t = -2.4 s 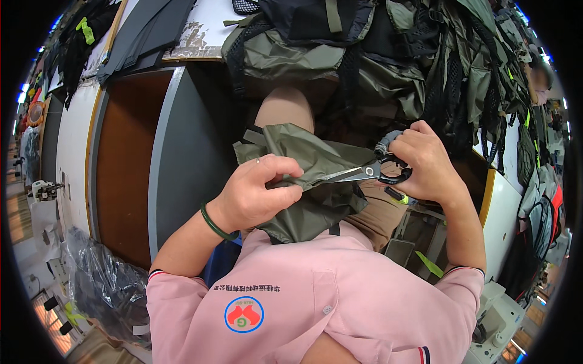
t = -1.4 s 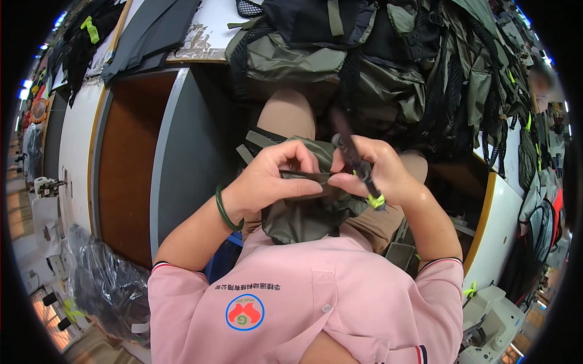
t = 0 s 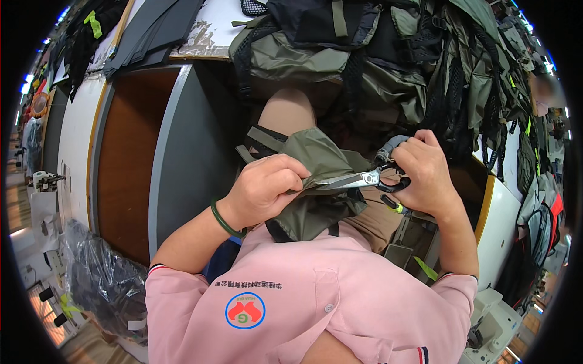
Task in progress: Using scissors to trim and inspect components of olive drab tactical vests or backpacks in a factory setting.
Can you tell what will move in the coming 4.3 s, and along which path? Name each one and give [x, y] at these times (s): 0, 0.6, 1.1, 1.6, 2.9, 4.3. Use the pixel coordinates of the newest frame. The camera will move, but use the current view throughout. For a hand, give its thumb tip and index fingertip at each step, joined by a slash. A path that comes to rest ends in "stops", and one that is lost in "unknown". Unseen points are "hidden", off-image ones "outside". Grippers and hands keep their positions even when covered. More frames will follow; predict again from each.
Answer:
large scissors with wrapped handles: [369, 178] [378, 170] [382, 129] [366, 51] [455, 106] [404, 91]
olive and black backpack panel: [310, 187] [312, 186] [200, 263] hidden hidden hidden
olive and black backpack panel: [321, 27] [321, 27] [321, 27] [321, 27] hidden [251, 153]
left hand: [300, 188]/[295, 188] [300, 191]/[299, 186] [219, 286]/[226, 276] [218, 81]/[218, 89] unknown
right hand: [387, 178]/[398, 164] [397, 168]/[410, 161] [375, 155]/[396, 140] [338, 66]/[352, 63] [371, 111]/[416, 73] [365, 79]/[385, 62]

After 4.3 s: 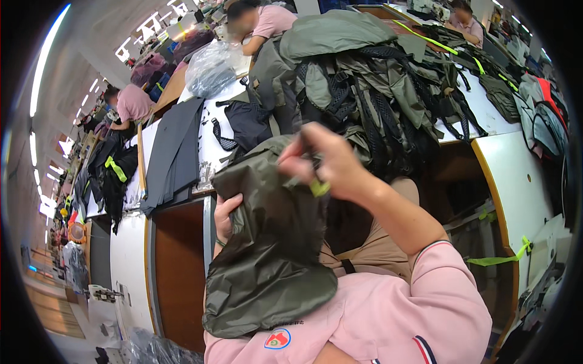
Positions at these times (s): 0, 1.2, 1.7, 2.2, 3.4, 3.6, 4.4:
large scissors with wrapped handles: [312, 159] [339, 131] [386, 142] [362, 189] [369, 201] [369, 204] [362, 215]
olive and black backpack panel: [269, 241] [295, 229] [305, 240] [311, 248] [310, 245] [310, 246] [308, 239]
left hand: [241, 197]/[241, 173] [277, 198]/[278, 188] [299, 202]/[302, 206] [317, 224]/[320, 215] [310, 231]/[310, 229] [312, 238]/[311, 233] [314, 246]/[312, 239]
right hand: [286, 169]/[294, 152] [315, 175]/[322, 161] [353, 171]/[357, 161] [371, 187]/[374, 171] [385, 193]/[385, 181] [384, 195]/[387, 181] [377, 202]/[379, 191]

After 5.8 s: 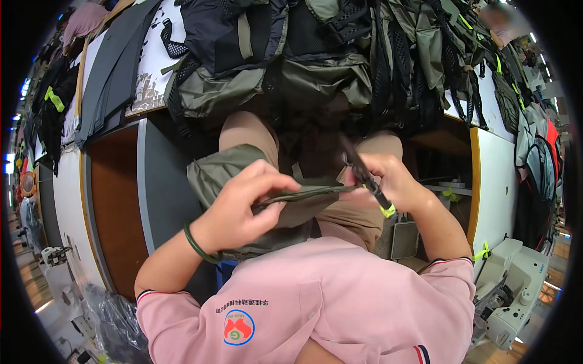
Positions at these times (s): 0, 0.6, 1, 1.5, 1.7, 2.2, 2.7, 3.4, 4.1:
large scissors with wrapped handles: [363, 174] [366, 159] [344, 164] [355, 173] [349, 177] [346, 177] [354, 170] [347, 174] [347, 180]
olive and black backpack panel: [278, 205] [277, 215] [270, 218] [269, 221] [268, 222] [267, 224] [266, 222] [267, 224] [267, 227]
left hand: [275, 216]/[294, 197] [294, 205]/[311, 190] [297, 215]/[293, 201] [301, 211]/[297, 198] [304, 213]/[297, 201] [302, 216]/[297, 202] [298, 215]/[293, 199] [302, 217]/[297, 201] [303, 219]/[297, 206]
right hand: [349, 200]/[353, 184] [350, 181]/[370, 156] [335, 197]/[344, 187] [376, 184]/[385, 155] [372, 180]/[378, 157] [369, 175]/[376, 156] [378, 165]/[386, 151] [370, 169]/[379, 154] [371, 177]/[382, 159]

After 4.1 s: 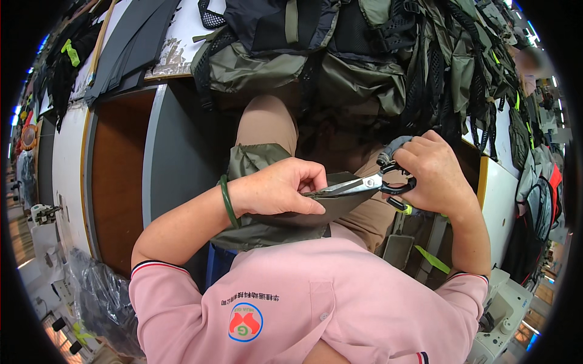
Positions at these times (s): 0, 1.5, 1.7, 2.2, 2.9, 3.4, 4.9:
large scissors with wrapped handles: [371, 183] [375, 193] [371, 197] [353, 196] [349, 195] [342, 181] [343, 146]
olive and black backpack panel: [284, 217] [289, 195] [291, 196] [290, 195] [290, 196] [286, 213] [277, 208]
left hand: [322, 215]/[319, 200] [256, 207]/[262, 210] [273, 199]/[274, 194] [273, 202]/[282, 207] [273, 204]/[278, 206] [284, 210]/[288, 192] [279, 189]/[280, 180]
right hand: [394, 185]/[408, 169] [374, 200]/[374, 188] [368, 202]/[373, 191] [367, 196]/[379, 182] [362, 203]/[379, 184] [341, 203]/[355, 179] [328, 186]/[333, 186]

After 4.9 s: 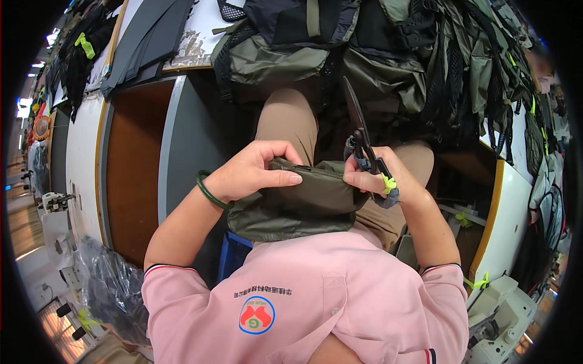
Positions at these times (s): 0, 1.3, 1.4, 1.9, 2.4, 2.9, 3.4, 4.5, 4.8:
large scissors with wrapped handles: [363, 141] [367, 170] [365, 173] [360, 186] [355, 188] [383, 166] [386, 156] [353, 153] [364, 156]
olive and black backpack panel: [296, 200] [305, 191] [305, 192] [304, 193] [304, 193] [294, 202] hidden hidden hidden
olive and black backpack panel: [302, 22] [302, 22] [302, 22] [302, 22] [302, 22] [302, 22] [302, 22] outside outside
left hand: [299, 181]/[300, 173] [284, 193]/[284, 191] [284, 196]/[281, 195] [281, 199]/[277, 206] [282, 202]/[278, 207] [238, 224]/[251, 209] [250, 275]/[247, 272] [313, 53]/[309, 41] unknown
right hand: [348, 181]/[352, 180] [382, 176]/[394, 163] [381, 175]/[394, 163] [378, 183]/[389, 169] [372, 185]/[384, 173] [376, 181]/[398, 169] [373, 177]/[391, 166] [340, 175]/[356, 163] [345, 176]/[358, 165]

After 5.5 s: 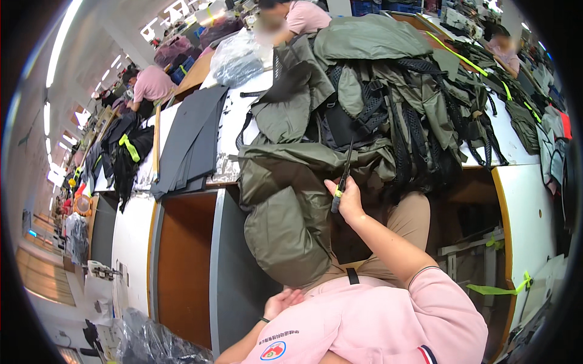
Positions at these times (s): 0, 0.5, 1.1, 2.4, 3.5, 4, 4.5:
large scissors with wrapped handles: [343, 182] [345, 175] [377, 167] [375, 213] [380, 226] [373, 203] [373, 205]
olive and black backpack panel: [291, 209] [292, 208] [309, 203] [312, 203] [301, 207] [304, 228] [303, 224]
left hand: [285, 290]/[292, 287] [295, 162]/[292, 154] [287, 170]/[280, 159] [314, 228]/[318, 230] [307, 223]/[308, 224] [321, 229]/[324, 220] [324, 221]/[328, 212]
right hand: [326, 183]/[335, 185] [327, 182]/[333, 178] [345, 194]/[353, 187] [366, 221]/[362, 211] [365, 230]/[368, 223] [360, 226]/[373, 207] [384, 223]/[393, 195]

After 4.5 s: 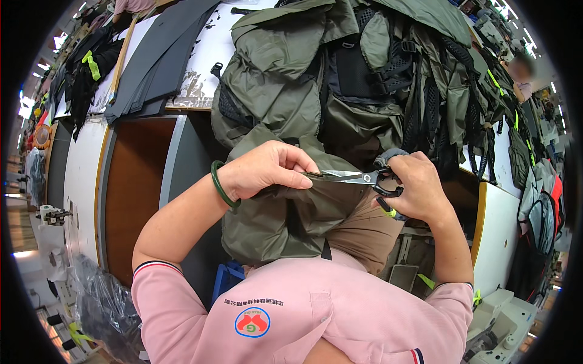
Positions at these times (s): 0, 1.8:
left hand: [308, 187]/[315, 175] [287, 181]/[280, 174]
right hand: [375, 204]/[396, 176] [353, 194]/[363, 182]

